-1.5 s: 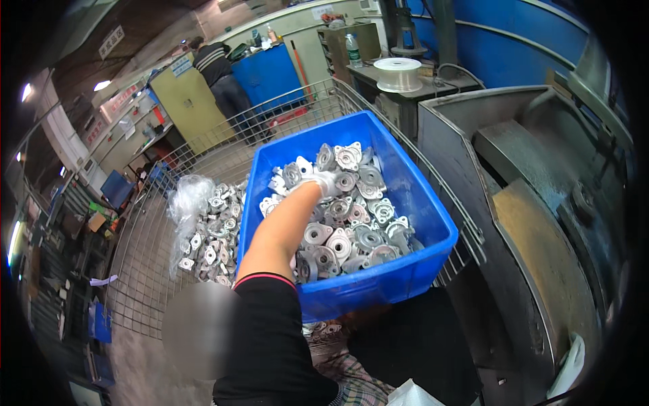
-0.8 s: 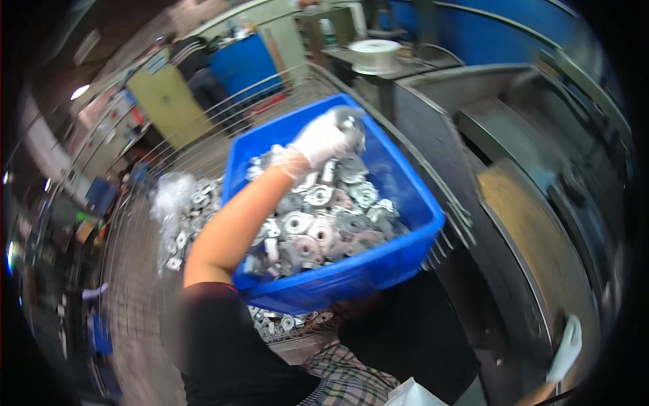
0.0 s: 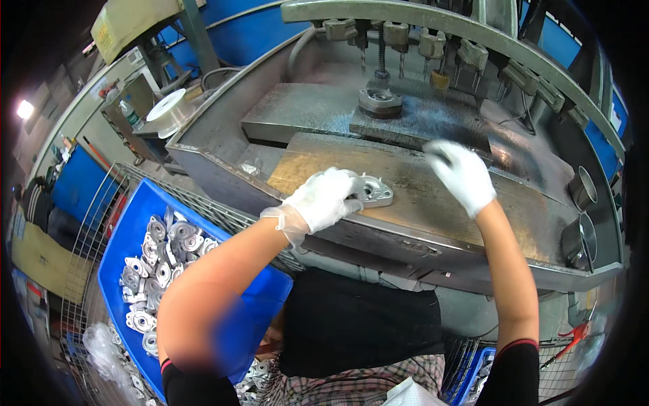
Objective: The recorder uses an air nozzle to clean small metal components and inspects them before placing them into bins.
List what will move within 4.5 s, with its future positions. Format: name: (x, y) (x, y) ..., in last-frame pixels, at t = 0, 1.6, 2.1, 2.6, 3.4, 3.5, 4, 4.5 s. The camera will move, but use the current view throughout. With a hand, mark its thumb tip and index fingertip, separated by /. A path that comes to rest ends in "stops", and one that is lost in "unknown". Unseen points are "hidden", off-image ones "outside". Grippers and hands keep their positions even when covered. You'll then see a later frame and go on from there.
cast metal flange part: (369, 191) (373, 185) (375, 180) (391, 184) (368, 183) (371, 181) (373, 160) (376, 140)
red air nozzle gun: (576, 335) hidden hidden hidden (395, 138) (399, 136) (541, 206) (548, 216)
left hand: (360, 205)/(360, 191) (388, 224)/(391, 209) (363, 191)/(376, 187) (382, 195)/(380, 188) (369, 199)/(367, 187) (368, 200)/(368, 187) (369, 192)/(372, 186) (361, 155)/(360, 153)

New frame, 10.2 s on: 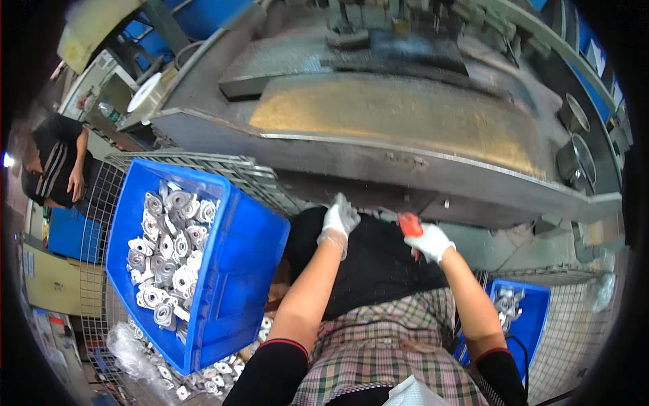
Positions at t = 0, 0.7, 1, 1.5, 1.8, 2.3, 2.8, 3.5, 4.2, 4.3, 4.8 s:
cast metal flange part: (345, 208) (358, 206) (357, 206) (357, 206) (356, 207) (360, 207) (356, 207) (331, 205) (369, 210) (372, 218) (389, 71)
red air nozzle gun: (410, 225) (400, 234) (400, 231) (399, 232) (392, 217) (389, 209) (390, 209) (364, 212) (439, 240) (485, 239) (590, 269)
left hand: (334, 200)/(341, 194) (343, 191)/(355, 191) (341, 190)/(353, 191) (342, 190)/(354, 191) (341, 191)/(354, 190) (347, 193)/(359, 188) (342, 192)/(355, 188) (312, 193)/(324, 189) (356, 195)/(369, 194) (361, 200)/(375, 202) (402, 88)/(385, 55)
right hand: (406, 242)/(410, 242) (399, 250)/(408, 247) (399, 247)/(408, 244) (400, 248)/(408, 248) (390, 234)/(398, 239) (388, 225)/(395, 228) (388, 223)/(396, 229) (366, 227)/(374, 228) (432, 255)/(437, 251) (471, 255)/(473, 247) (583, 269)/(586, 272)

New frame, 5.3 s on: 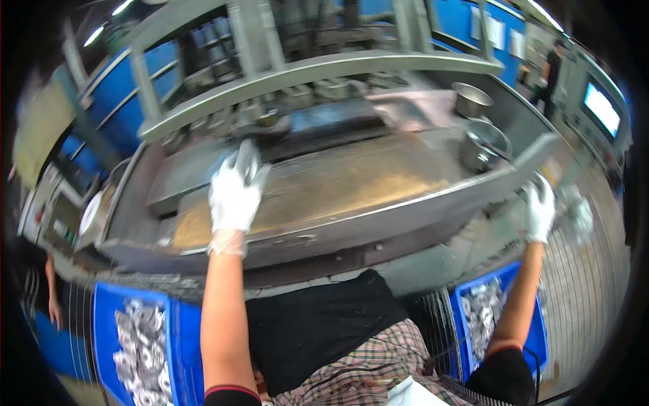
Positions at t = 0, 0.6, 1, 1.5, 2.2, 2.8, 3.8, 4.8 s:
cast metal flange part: (247, 160) (261, 191) (260, 190) (265, 187) (260, 190) hidden (264, 190) (265, 191)
small dark-handled brush: (492, 148) (492, 148) (492, 148) (496, 144) (502, 137) (500, 129) (470, 133) (323, 79)
left hand: (268, 172)/(253, 151) (276, 199)/(263, 180) stops
right hand: (532, 186)/(537, 176) (498, 143)/(498, 139) (509, 138)/(511, 139) (507, 130)/(509, 130) (514, 130)/(514, 129) (515, 130)/(515, 126) (502, 133)/(498, 125) (364, 73)/(366, 71)

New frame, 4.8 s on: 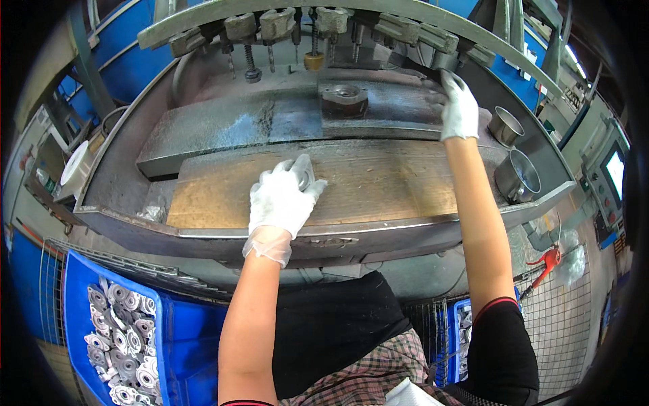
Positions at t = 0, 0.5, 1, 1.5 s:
small dark-handled brush: (408, 63) (413, 71) (372, 95) (341, 96)
right hand: (445, 73)/(441, 70) (422, 82)/(417, 79) (388, 95)/(388, 94) (342, 98)/(345, 97)

